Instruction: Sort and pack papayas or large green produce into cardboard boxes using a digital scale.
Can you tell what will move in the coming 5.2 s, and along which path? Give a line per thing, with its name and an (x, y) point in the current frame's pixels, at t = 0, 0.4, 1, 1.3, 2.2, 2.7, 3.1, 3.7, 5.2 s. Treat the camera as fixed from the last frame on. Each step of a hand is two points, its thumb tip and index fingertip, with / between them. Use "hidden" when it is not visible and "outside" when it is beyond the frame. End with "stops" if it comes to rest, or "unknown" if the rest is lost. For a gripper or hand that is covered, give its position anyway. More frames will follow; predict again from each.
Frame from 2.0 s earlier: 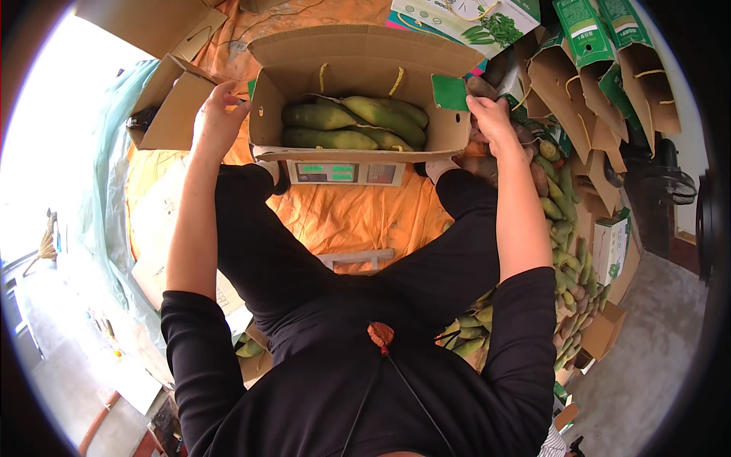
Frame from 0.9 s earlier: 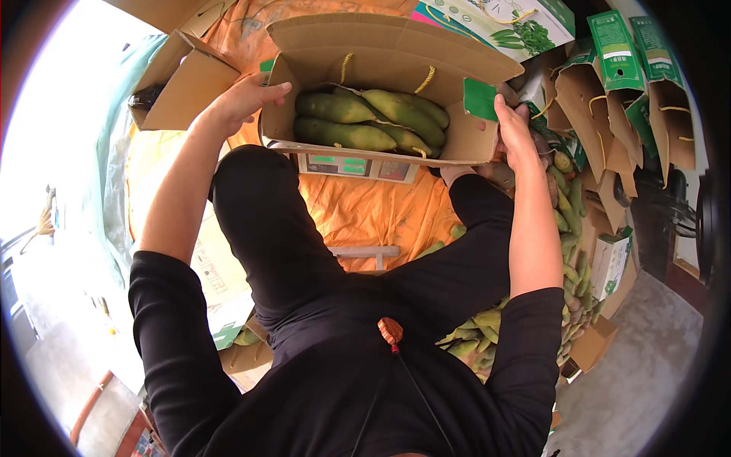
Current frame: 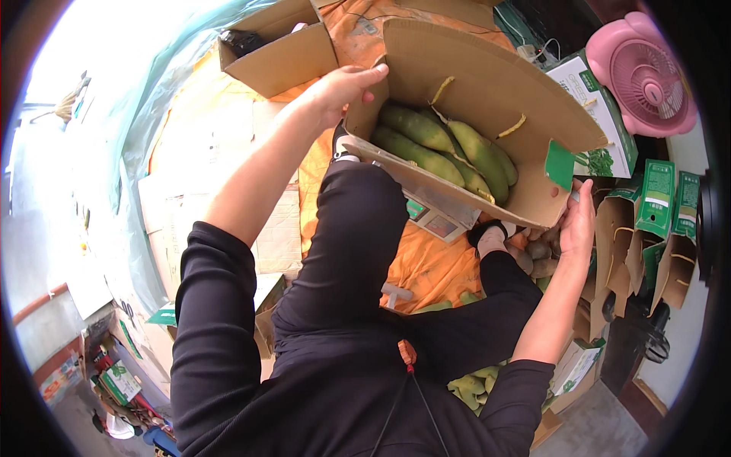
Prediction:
open cardboard gift box filled with green produce: (463, 131) (251, 132) (197, 261) (204, 287) (361, 449) stops
green and white cardboard gift box: (681, 234) (681, 234) (681, 234) (681, 234) (681, 234) (681, 234) (684, 241) (676, 240) (484, 166)
left hand: (385, 68)/(375, 79) (198, 89)/(210, 87) (148, 251)/(152, 252) (170, 258)/(170, 258) (149, 163)/(145, 155) (402, 128)/(420, 106) (452, 158)/(469, 140) (448, 146)/(466, 124) (438, 209)/(462, 186)
right hand: (589, 181)/(568, 175) (501, 73)/(480, 86) (231, 237)/(244, 259) (227, 257)/(237, 257) (608, 190)/(604, 184) (685, 256)/(683, 255) unknown

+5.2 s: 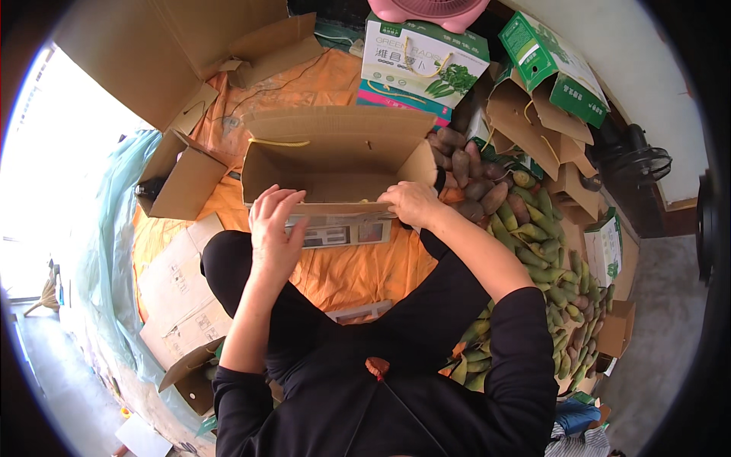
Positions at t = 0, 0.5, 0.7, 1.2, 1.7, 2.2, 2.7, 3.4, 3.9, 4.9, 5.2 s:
green and white cardboard gift box: (338, 166) (337, 169) (339, 170) (341, 171) (339, 170) (332, 170) (332, 172) (337, 172) (332, 175) (322, 175) (324, 175)
long green radish with thin root: hidden hidden hidden hidden hidden (450, 245) (441, 239) (464, 228) (496, 157) (358, 191) (358, 191)
left hand: (300, 221)/(300, 194) (322, 223)/(319, 193) (311, 184)/(301, 162) (297, 186)/(288, 172) (309, 219)/(306, 196) (305, 215)/(302, 206) (304, 218)/(302, 212) (311, 219)/(309, 213) (306, 219)/(305, 213) (298, 218)/(295, 216) (299, 216)/(294, 214)
right hand: (390, 207)/(382, 201) (413, 199)/(403, 184) (440, 194)/(431, 176) (412, 218)/(405, 199) (478, 189)/(476, 171) (457, 279)/(459, 277) (448, 254)/(453, 239) (456, 244)/(469, 230) (488, 181)/(499, 141) (364, 185)/(353, 157) (478, 197)/(482, 185)

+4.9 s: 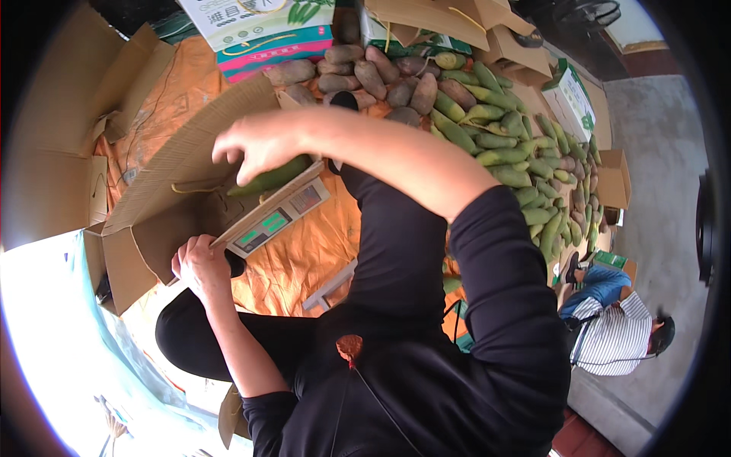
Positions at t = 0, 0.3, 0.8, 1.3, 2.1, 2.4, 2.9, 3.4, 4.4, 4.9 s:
green and white cardboard gift box: (211, 189) (213, 187) (215, 185) (217, 186) (222, 184) (220, 182) (216, 186) (214, 183) (211, 193) (223, 178)
long green radish: (437, 188) (437, 188) (427, 190) (422, 188) (435, 191) (430, 182) (292, 49) (226, 204) (282, 176) (282, 176)
right hand: (245, 182)/(221, 157) (396, 109)/(396, 93) (424, 188)/(434, 194) (433, 186)/(436, 191) (440, 189)/(439, 197) (443, 179)/(439, 183) (322, 103)/(299, 54) (270, 192)/(261, 185) (434, 201)/(438, 207) (429, 216)/(434, 216)

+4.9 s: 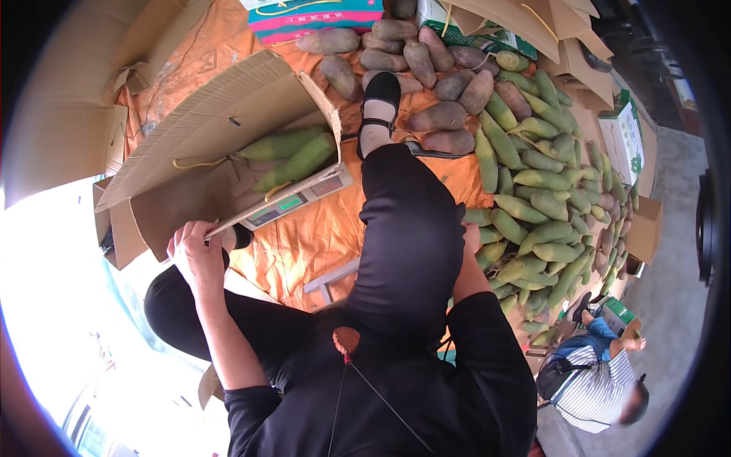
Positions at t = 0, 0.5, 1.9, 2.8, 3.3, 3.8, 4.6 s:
green and white cardboard gift box: (228, 158) (232, 160) (224, 170) (225, 157) (228, 158) (222, 170) (218, 174)
dark green radish: (475, 216) hidden (215, 195) (228, 193) stops
plump green radish: hidden hidden hidden (480, 237) (468, 234) (447, 228) (181, 164)
left hand: (212, 237)/(206, 237) (220, 235)/(214, 229) (221, 235)/(220, 235) (219, 230)/(215, 227) (215, 235)/(209, 234) (216, 244)/(211, 239) (243, 236)/(233, 223)
right hand: (452, 220)/(458, 221) (464, 222)/(461, 202) (208, 212)/(199, 195) (477, 168)/(481, 156) (472, 241)/(472, 223) (472, 227)/(475, 210) (261, 177)/(217, 71)

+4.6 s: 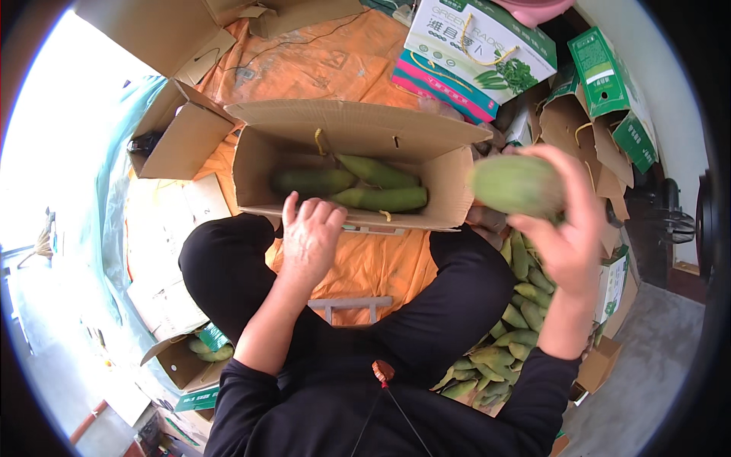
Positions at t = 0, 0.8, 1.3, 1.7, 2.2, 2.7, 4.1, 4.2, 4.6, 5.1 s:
dark green radish: (312, 181) (312, 181) (297, 194) (295, 189) (344, 197) stops
plump green radish: (516, 185) (334, 162) (335, 175) stops
thick green radish: (475, 339) (475, 339) (475, 339) (475, 339) (475, 339) (475, 339) (477, 270) (477, 267) (566, 188) (314, 158)
left hand: (338, 228)/(340, 213) (347, 235)/(349, 229) (348, 237)/(352, 228) (349, 236)/(351, 231) (340, 229)/(345, 225) (332, 218)/(334, 210) (341, 219)/(340, 214) (339, 220)/(338, 215) (341, 219)/(343, 214) (342, 218)/(344, 221)
right hand: (509, 215)/(532, 153) (311, 180)/(307, 175) (315, 199)/(303, 185) (305, 200)/(299, 176) (378, 166)/(367, 143) (503, 245)/(508, 233) (446, 293)/(459, 288) (461, 284)/(476, 277) (538, 217)/(567, 181) (340, 176)/(333, 151)

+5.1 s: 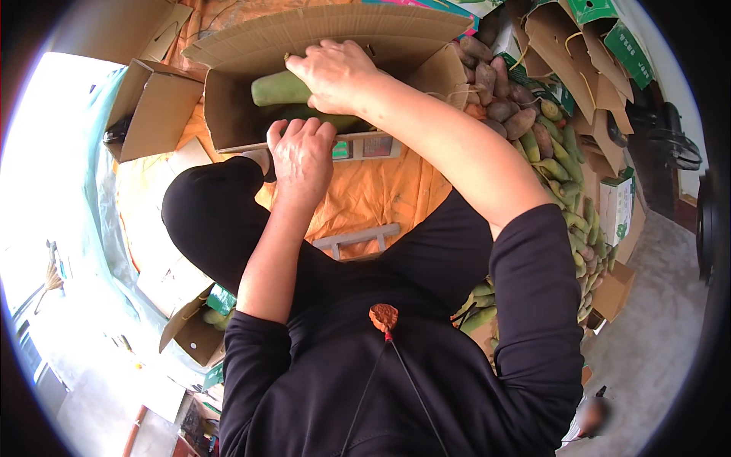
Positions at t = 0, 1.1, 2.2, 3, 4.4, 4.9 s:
thick green radish: (288, 88) (303, 90) stops
left hand: (327, 139)/(329, 141) (329, 138)/(329, 130) (323, 137)/(320, 129) (325, 139)/(323, 135) (325, 139)/(325, 133) (325, 139)/(324, 111)
right hand: (317, 97)/(305, 73) (477, 250)/(477, 249) (447, 246)/(445, 250) (455, 232)/(459, 229) (499, 117)/(497, 109) (462, 258)/(459, 257)

